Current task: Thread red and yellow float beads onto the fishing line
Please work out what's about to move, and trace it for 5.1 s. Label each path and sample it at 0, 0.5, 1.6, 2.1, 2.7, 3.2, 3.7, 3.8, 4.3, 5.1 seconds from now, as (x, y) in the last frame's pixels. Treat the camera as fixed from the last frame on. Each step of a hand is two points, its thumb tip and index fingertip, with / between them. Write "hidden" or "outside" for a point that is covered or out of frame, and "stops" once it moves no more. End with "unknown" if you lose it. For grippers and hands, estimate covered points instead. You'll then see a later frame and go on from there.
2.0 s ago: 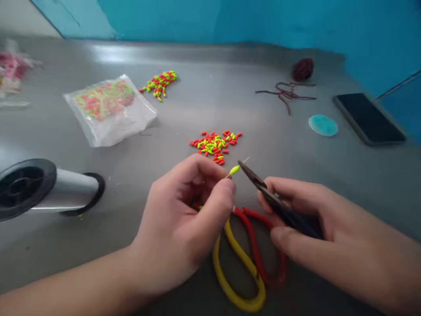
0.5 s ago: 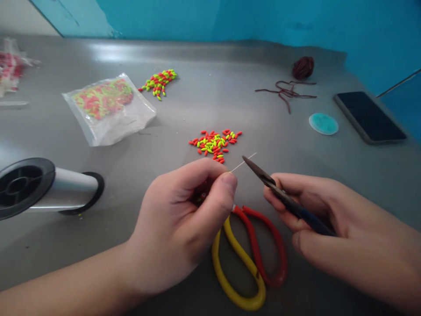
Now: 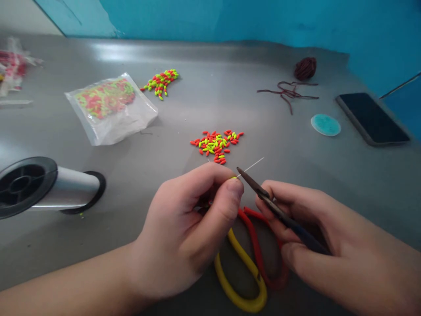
fishing line strung with red and yellow beads: hidden hidden hidden hidden hidden hidden hidden (211, 212) (210, 231) (213, 222)
left hand: (235, 186)/(238, 207) (237, 182)/(238, 220) (229, 193)/(244, 187) (237, 184)/(255, 211) (237, 188)/(239, 211) (233, 192)/(239, 201) (249, 176)/(254, 225) (254, 176)/(262, 218) (247, 165)/(273, 217) (247, 171)/(240, 218)
right hand: (265, 247)/(259, 233) (263, 232)/(261, 239) (268, 254)/(248, 204) (269, 264)/(248, 235) (262, 254)/(240, 211) (268, 255)/(246, 209) (264, 249)/(265, 240) (259, 245)/(268, 241) (267, 248)/(248, 212) (268, 252)/(251, 226)

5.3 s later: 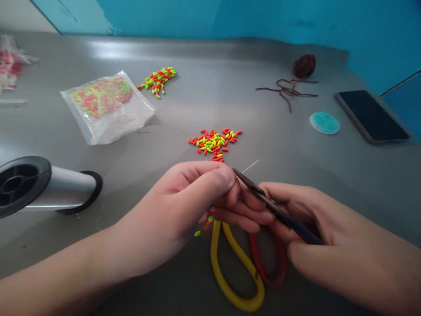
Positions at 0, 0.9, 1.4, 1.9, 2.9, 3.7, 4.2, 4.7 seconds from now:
blue-handled pliers: (276, 210) (274, 214) (274, 214) (282, 200) (290, 183) (278, 197) (272, 202) (271, 206)
fishing line strung with red and yellow beads: (207, 223) (207, 222) (207, 222) (195, 229) (200, 220) (200, 208) (195, 214) (197, 215)
thin metal needle: (247, 169) (245, 173) (245, 174) (251, 161) (257, 145) (233, 141) (242, 145) (252, 148)
left hand: (245, 168)/(240, 214) (242, 172)/(268, 202) (242, 175)/(270, 201) (238, 176)/(277, 199) (234, 169)/(248, 212) (223, 164)/(227, 193) (222, 168)/(219, 202) (225, 174)/(222, 206)
right hand: (265, 248)/(245, 221) (271, 252)/(246, 212) (277, 253)/(250, 217) (274, 249)/(246, 219) (281, 218)/(268, 199) (262, 226)/(243, 203) (260, 227)/(231, 204) (253, 225)/(238, 214)

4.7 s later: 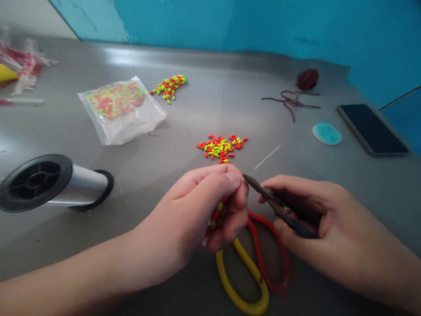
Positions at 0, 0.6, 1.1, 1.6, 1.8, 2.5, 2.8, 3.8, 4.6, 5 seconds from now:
blue-handled pliers: (282, 210) (282, 203) (283, 204) (283, 202) (286, 203) (282, 211) (283, 210) (283, 207) (284, 204) (284, 200)
fishing line strung with red and yellow beads: (216, 214) (223, 200) hidden hidden hidden (219, 205) (219, 203) (222, 201) stops
thin metal needle: (268, 156) (257, 155) hidden hidden hidden (257, 153) (263, 156) (270, 166) (273, 170) hidden
left hand: (240, 178)/(240, 207) (242, 177)/(233, 207) (243, 178)/(232, 209) (242, 180)/(231, 212) (240, 179)/(229, 210) (243, 184)/(225, 213) (239, 184)/(224, 214) (244, 180)/(230, 211) stops
right hand: (264, 228)/(250, 216) (274, 226)/(271, 221) (273, 227)/(270, 220) (276, 225)/(272, 219) (278, 226)/(275, 219) (272, 241)/(250, 215) (270, 233)/(251, 214) (273, 229)/(282, 225) (275, 223)/(283, 224) (275, 219)/(281, 222)

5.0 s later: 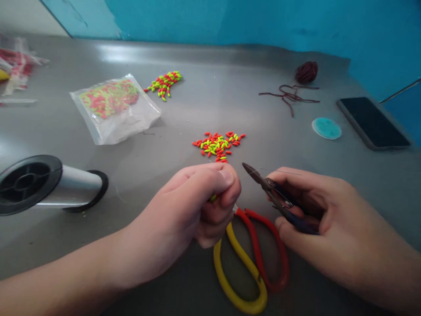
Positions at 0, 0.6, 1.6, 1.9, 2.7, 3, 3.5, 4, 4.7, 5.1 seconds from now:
blue-handled pliers: (281, 198) (282, 195) (285, 189) (285, 189) (281, 199) (309, 177) (275, 206) (278, 207) (281, 205) (288, 193)
fishing line strung with red and yellow beads: (213, 198) (212, 198) (211, 198) (211, 198) (206, 190) (199, 184) (211, 193) (216, 202) hidden hidden
thin metal needle: hidden hidden (256, 180) (253, 181) (252, 183) (251, 174) (249, 160) (267, 178) (275, 174) (270, 169)
left hand: (235, 176)/(222, 208) (232, 176)/(217, 207) (233, 177)/(218, 208) (233, 177)/(218, 209) (224, 166)/(215, 194) (212, 159)/(208, 185) (227, 164)/(224, 196) (236, 173)/(230, 207) (238, 172)/(227, 207) (235, 174)/(220, 210)
right hand: (271, 218)/(277, 221) (276, 222)/(275, 218) (276, 213)/(279, 207) (275, 212)/(278, 207) (274, 220)/(269, 214) (287, 200)/(275, 184) (260, 225)/(250, 214) (264, 221)/(258, 216) (269, 232)/(273, 228) (274, 219)/(270, 211)

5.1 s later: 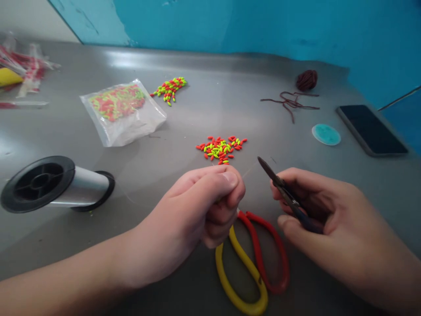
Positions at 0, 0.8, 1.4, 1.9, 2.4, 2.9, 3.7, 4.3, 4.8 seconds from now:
blue-handled pliers: (289, 196) (293, 189) (294, 186) (282, 202) (275, 211) (275, 211) (292, 193) (292, 194) (293, 172)
thin metal needle: (272, 173) (264, 166) (253, 166) (237, 169) (240, 170) (243, 171) (241, 172) (236, 170) (244, 193)
left hand: (240, 177)/(227, 210) (237, 178)/(222, 210) (235, 181)/(223, 213) (233, 179)/(221, 209) (238, 179)/(225, 212) (236, 179)/(224, 212) (235, 181)/(221, 210) (232, 176)/(221, 204) (239, 166)/(221, 198)
right hand: (276, 221)/(272, 213) (276, 210)/(280, 208) (278, 210)/(280, 207) (267, 224)/(259, 212) (264, 234)/(260, 227) (251, 229)/(249, 211) (274, 214)/(272, 201) (275, 215)/(266, 202) (268, 174)/(279, 146)

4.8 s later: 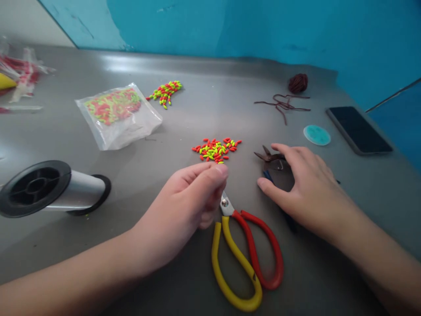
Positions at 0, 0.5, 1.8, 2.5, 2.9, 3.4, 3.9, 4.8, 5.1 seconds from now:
blue-handled pliers: (284, 171) (297, 172) stops
fishing line strung with red and yellow beads: hidden hidden (178, 166) (201, 185) (202, 185) (207, 186) (207, 181) (207, 174) (217, 156)
thin metal needle: (235, 192) (245, 218) hidden hidden hidden hidden hidden hidden hidden
left hand: (231, 166)/(214, 198) (250, 186)/(222, 217) (185, 137)/(177, 150) (216, 158)/(211, 184) (219, 160)/(212, 186) (225, 159)/(216, 192) (240, 171)/(227, 206) (211, 141)/(234, 156) (224, 160)/(228, 163)
right hand: (262, 174)/(271, 147) (256, 199)/(241, 192) (281, 189)/(281, 204) (322, 129)/(326, 127) (322, 129)/(325, 128) (336, 119)/(325, 111) (261, 184)/(259, 208) (284, 170)/(276, 188) (274, 179)/(265, 186)

